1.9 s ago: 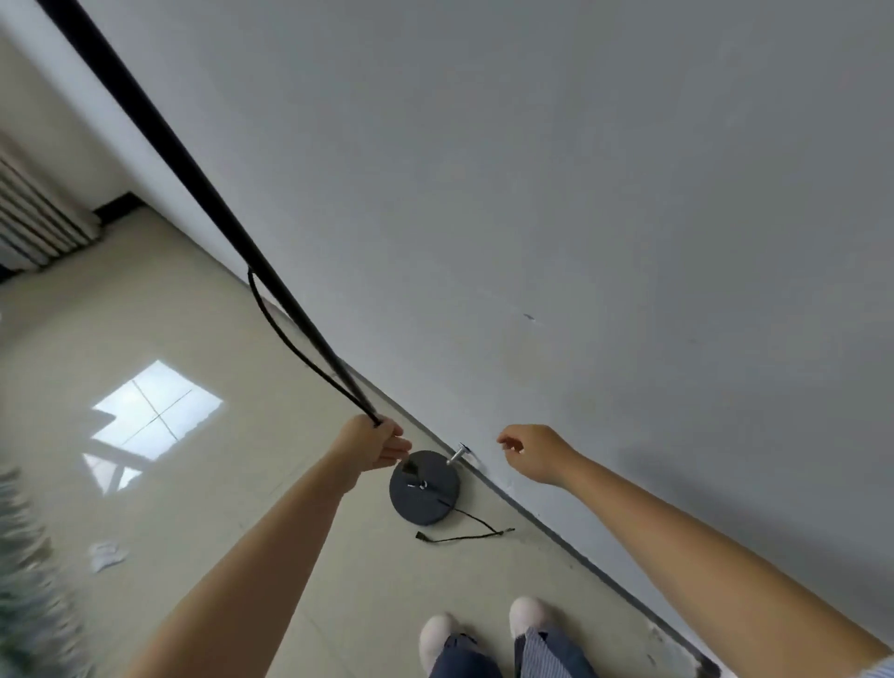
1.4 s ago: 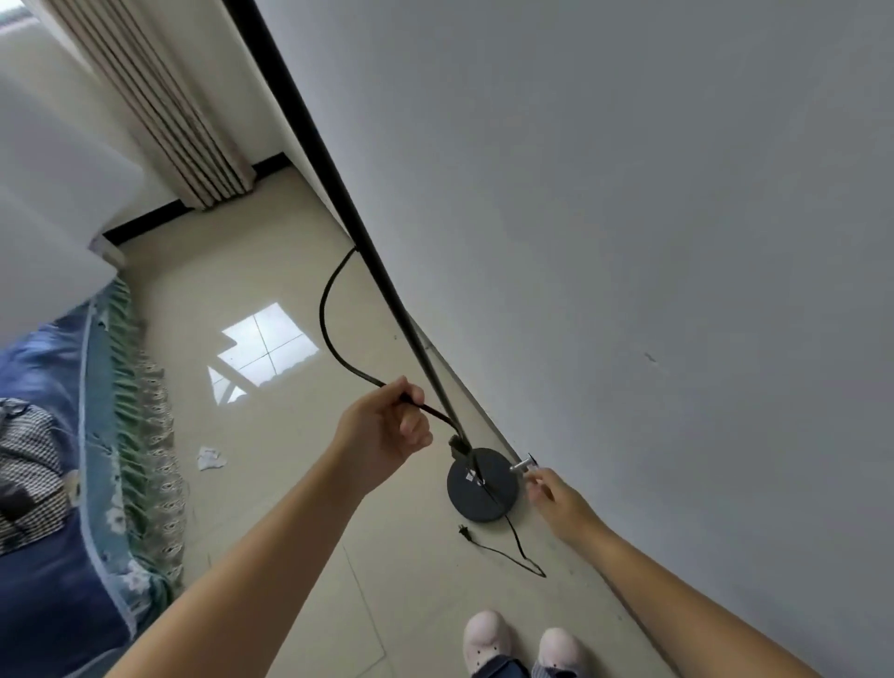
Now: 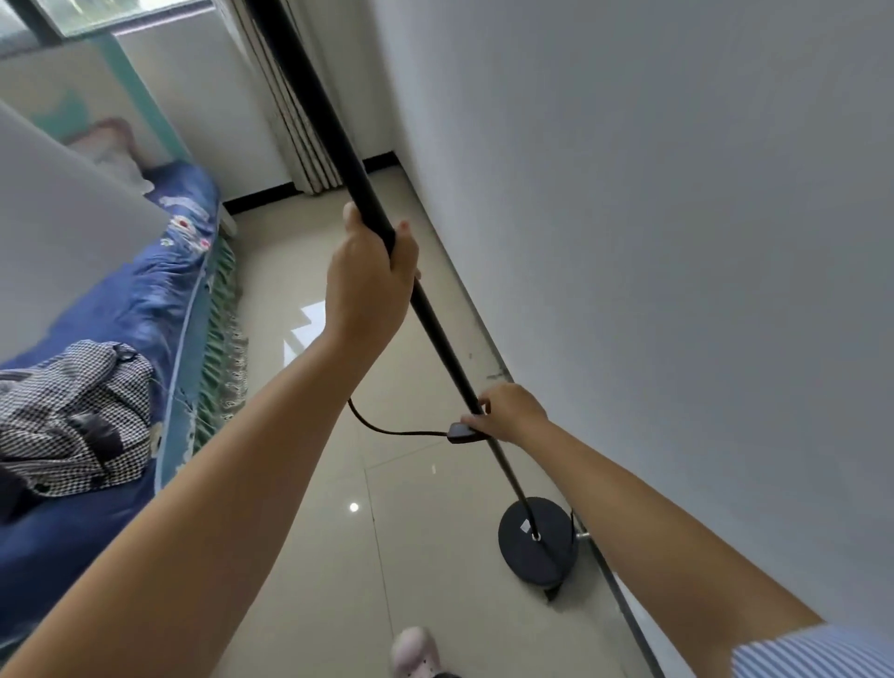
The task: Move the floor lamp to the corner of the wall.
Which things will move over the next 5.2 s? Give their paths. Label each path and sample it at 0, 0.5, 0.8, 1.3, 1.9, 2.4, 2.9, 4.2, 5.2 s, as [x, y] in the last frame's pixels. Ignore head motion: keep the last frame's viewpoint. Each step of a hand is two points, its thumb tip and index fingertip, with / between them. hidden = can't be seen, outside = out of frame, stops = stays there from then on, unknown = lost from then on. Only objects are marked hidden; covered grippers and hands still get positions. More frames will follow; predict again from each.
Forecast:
black floor lamp with white shade: [430, 324] [313, 289] [261, 227] [203, 158] [200, 113] [219, 77] [232, 50] [295, 10] [318, 20]
black power cord with inline switch: [465, 433] [325, 384] [264, 314] [211, 214] [198, 150] [216, 104] [225, 72] [283, 27] [310, 30]
left hand: [397, 218]/[388, 220] [233, 198]/[229, 202] [159, 122]/[162, 126] [110, 65]/[111, 68] [138, 43]/[138, 46] [172, 16]/[170, 16] outside outside outside
right hand: [460, 418]/[475, 430] [351, 366]/[353, 370] [298, 304]/[296, 297] [240, 216]/[237, 207] [222, 157]/[218, 147] [235, 110]/[232, 101] [243, 79]/[239, 70] [294, 34]/[295, 34] [315, 34]/[320, 39]

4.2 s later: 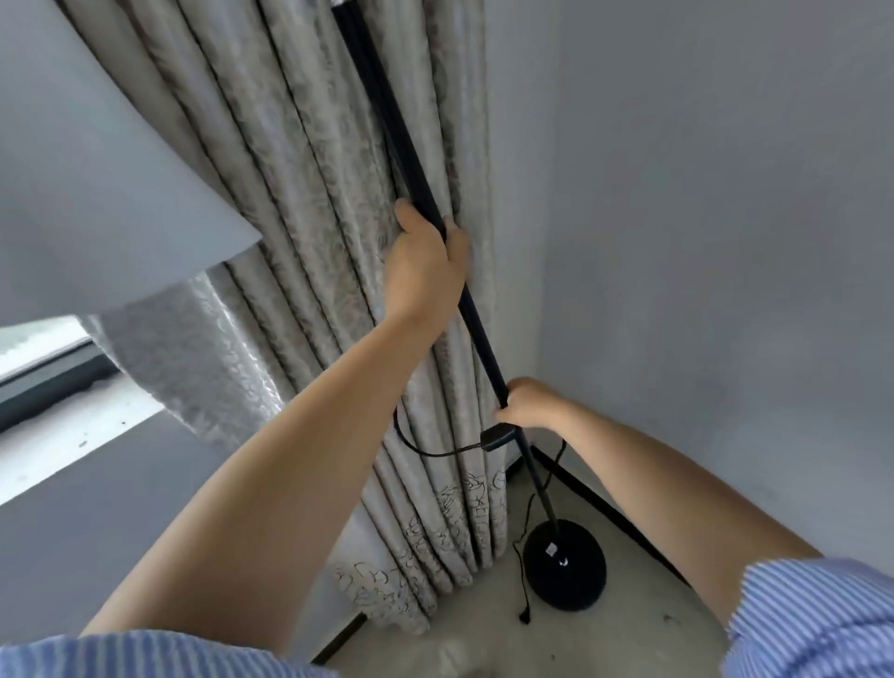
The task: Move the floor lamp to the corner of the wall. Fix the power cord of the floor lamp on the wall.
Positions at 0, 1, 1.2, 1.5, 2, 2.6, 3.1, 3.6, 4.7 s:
black floor lamp with white shade: [475, 328] [513, 321] [536, 329] [564, 306] stops
black power cord with inline switch: [499, 436] [555, 399] [600, 428] [652, 483] [741, 570] [818, 609] [732, 492] [641, 453] [640, 431]
left hand: [444, 216]/[405, 197] [522, 222]/[491, 206] [544, 277]/[527, 239] [592, 394]/[588, 407] [604, 451]/[577, 454] [742, 570]/[715, 570] [682, 471]/[668, 478] [627, 442]/[634, 439] [625, 419]/[628, 417]
right hand: [496, 415]/[507, 421] [541, 377]/[569, 397] [595, 437]/[597, 438] [663, 508]/[643, 486] [860, 677]/outside outside [789, 491]/[781, 501] [654, 454]/[655, 461] [662, 437]/[661, 435]

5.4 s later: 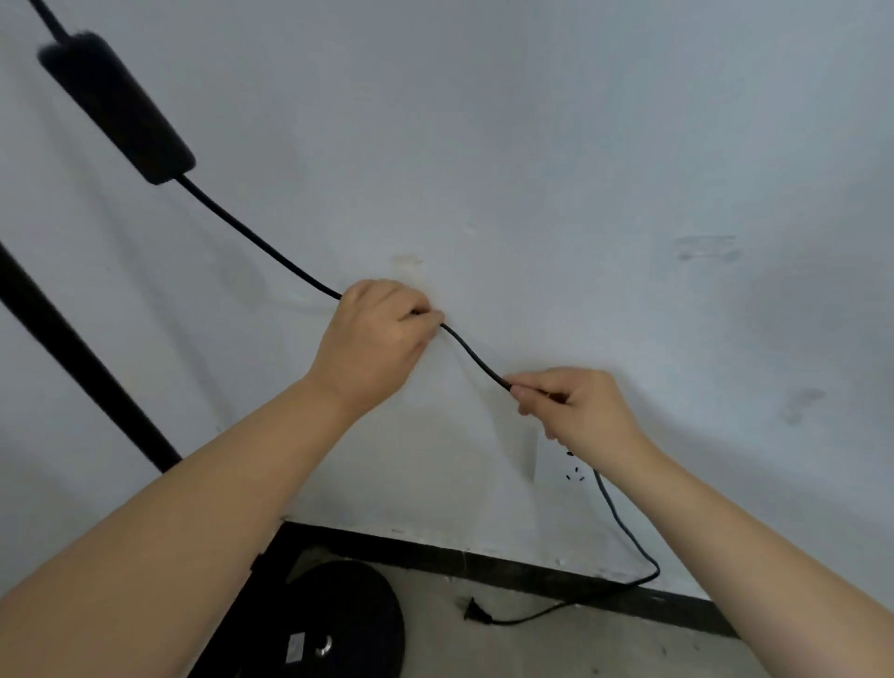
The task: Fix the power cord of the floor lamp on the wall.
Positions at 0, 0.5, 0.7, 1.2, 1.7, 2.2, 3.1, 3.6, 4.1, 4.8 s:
black power cord with inline switch: [472, 355] [621, 330] [669, 286] [692, 260] [736, 239] [793, 294] [750, 298] [758, 306] [746, 307] [760, 477]
left hand: [418, 328]/[423, 329] [547, 343]/[549, 341] [620, 301]/[612, 304] [666, 249]/[647, 253] [648, 247]/[697, 225] [705, 271]/[735, 280] [753, 385]/[761, 408] [823, 357]/[790, 385] [654, 409]/[670, 426] [549, 601]/[552, 574]
right hand: [515, 387]/[496, 378] [693, 325]/[688, 338] [723, 279]/[723, 293] [749, 204]/[746, 217] [778, 216]/[787, 225] [861, 348]/[887, 361] [834, 445]/outside [849, 441]/[838, 481] [781, 473]/[764, 497] [635, 558]/[634, 569]

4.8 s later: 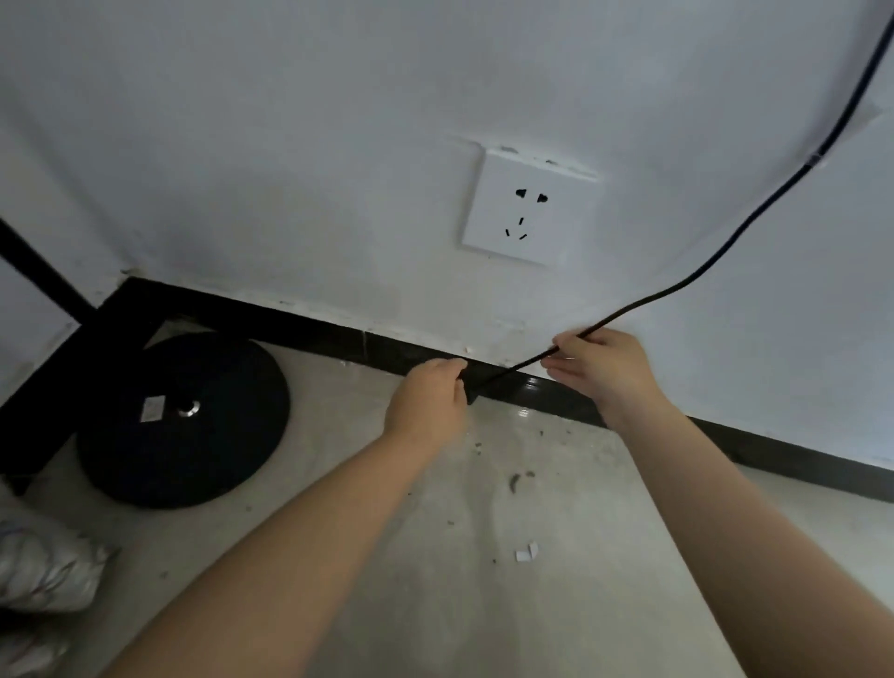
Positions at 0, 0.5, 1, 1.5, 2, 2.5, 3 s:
black power cord with inline switch: [740, 231] [660, 267] [670, 276] [703, 256] [744, 240] [745, 237] [781, 231]
left hand: [453, 372]/[460, 351] [448, 362]/[437, 382] [458, 353]/[461, 360] [441, 352]/[443, 341] [466, 332]/[447, 337] [480, 323]/[463, 307] [523, 239]/[547, 178]
right hand: [552, 336]/[551, 342] [537, 326]/[535, 322] [556, 324]/[551, 321] [571, 330]/[567, 332] [598, 344]/[593, 348] [609, 348]/[606, 350] [568, 344]/[571, 368]

